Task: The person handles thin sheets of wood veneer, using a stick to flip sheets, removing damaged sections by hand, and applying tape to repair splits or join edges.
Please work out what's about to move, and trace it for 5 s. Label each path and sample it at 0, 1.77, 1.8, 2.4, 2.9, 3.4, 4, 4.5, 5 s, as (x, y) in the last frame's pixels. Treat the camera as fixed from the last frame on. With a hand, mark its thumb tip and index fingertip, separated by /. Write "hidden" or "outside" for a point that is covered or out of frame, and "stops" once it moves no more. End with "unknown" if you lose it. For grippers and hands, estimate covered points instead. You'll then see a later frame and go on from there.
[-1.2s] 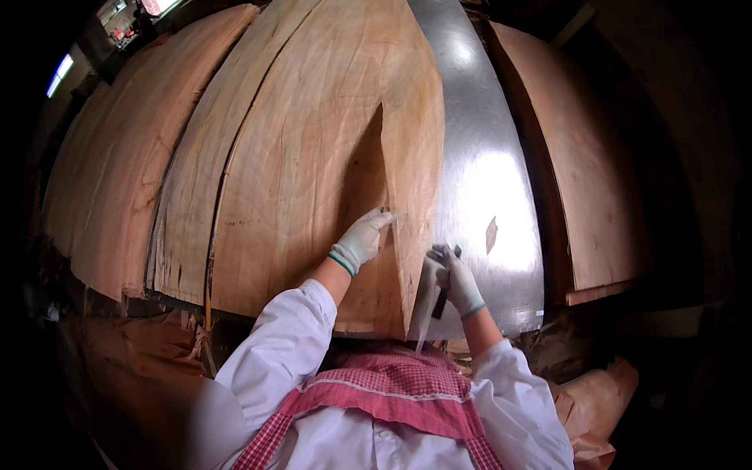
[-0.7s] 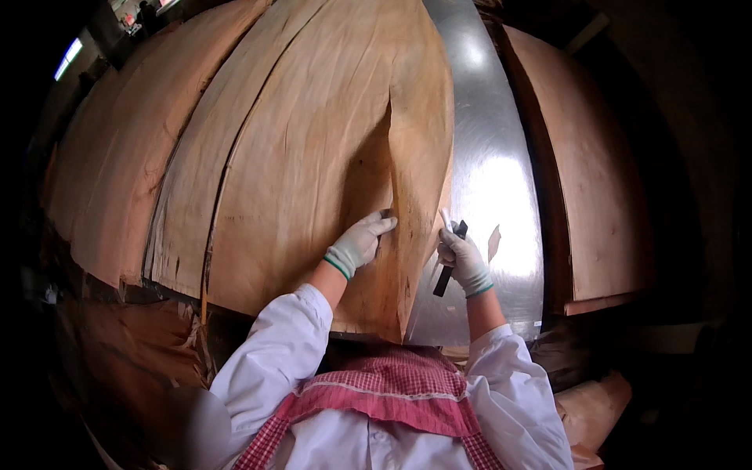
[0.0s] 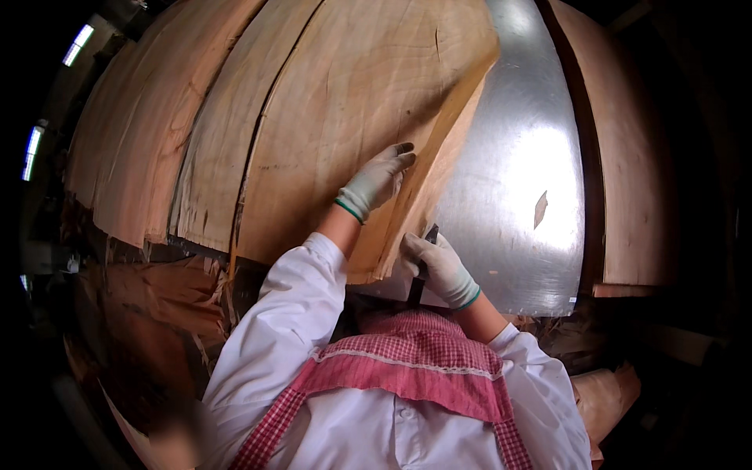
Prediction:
large split wood veneer sheet: (343, 103) (342, 80) (346, 81) (361, 96) (361, 104) (358, 111) stops
flat black knife: (423, 266) (400, 274) (403, 273) (494, 283) (488, 282) (487, 285) (555, 318) (446, 220) (447, 216)
white tape strip: hidden hidden hidden (463, 310) (459, 310) (458, 311) hidden hidden (459, 290)
left hand: (410, 157)/(417, 151) (351, 219)/(359, 214) (356, 222)/(364, 218) (392, 256)/(390, 257) (443, 216)/(431, 210) (432, 223)/(432, 212) (433, 258)/(432, 242) (421, 267)/(432, 251) (428, 247)/(432, 223)
right hand: (408, 235)/(406, 252) (378, 241)/(378, 245) (382, 241)/(382, 243) (482, 283)/(484, 286) (479, 285)/(485, 284) (482, 290)/(488, 289) (544, 313)/(544, 314) (428, 222)/(434, 229) (441, 222)/(453, 224)

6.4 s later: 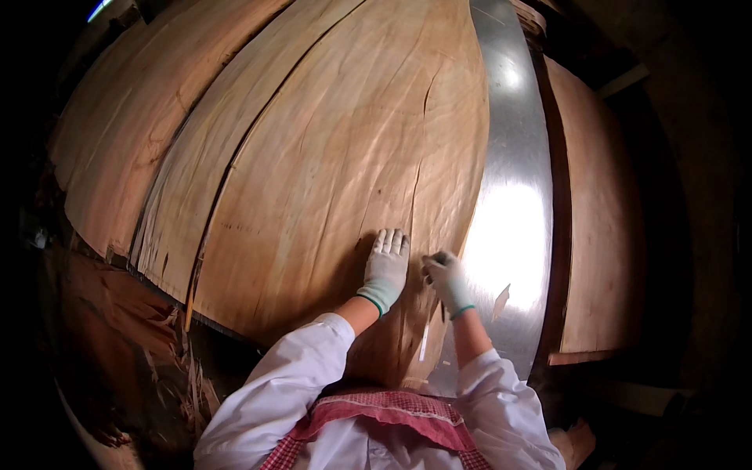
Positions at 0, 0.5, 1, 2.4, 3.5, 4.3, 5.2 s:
large split wood veneer sheet: (331, 159) (331, 159) (331, 159) (331, 159) (331, 159) (331, 159) (341, 124)
long thin wooden stick: (231, 164) (231, 164) (231, 164) (231, 164) (231, 164) (231, 164) (266, 137)
flat black knife: (442, 296) (456, 159) (448, 147) (374, 273) hidden hidden hidden
white tape strip: (425, 335) (477, 221) (447, 203) hidden hidden hidden hidden
left hand: (405, 254)/(404, 234) (421, 165)/(412, 142) (426, 157)/(426, 138) (346, 295)/(360, 275) (406, 301)/(408, 281) (268, 307)/(258, 282) (215, 318)/(222, 324)
right hand: (430, 255)/(430, 256) (446, 153)/(451, 159) (440, 152)/(446, 154) (367, 281)/(376, 278) (414, 297)/(420, 303) (283, 284)/(296, 281) (407, 378)/(409, 378)

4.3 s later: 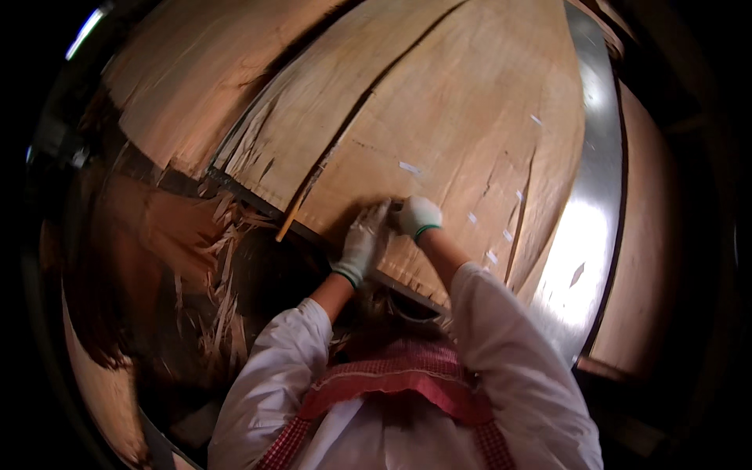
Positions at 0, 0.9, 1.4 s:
large split wood veneer sheet: (437, 120) (462, 89) (470, 89)
long thin wooden stick: (358, 106) (415, 74) (430, 77)
left hand: (388, 227)/(387, 198) (321, 227)/(325, 236) (346, 218)/(350, 227)
right hand: (404, 209)/(414, 210) (494, 326)/(492, 328) (548, 320)/(546, 315)

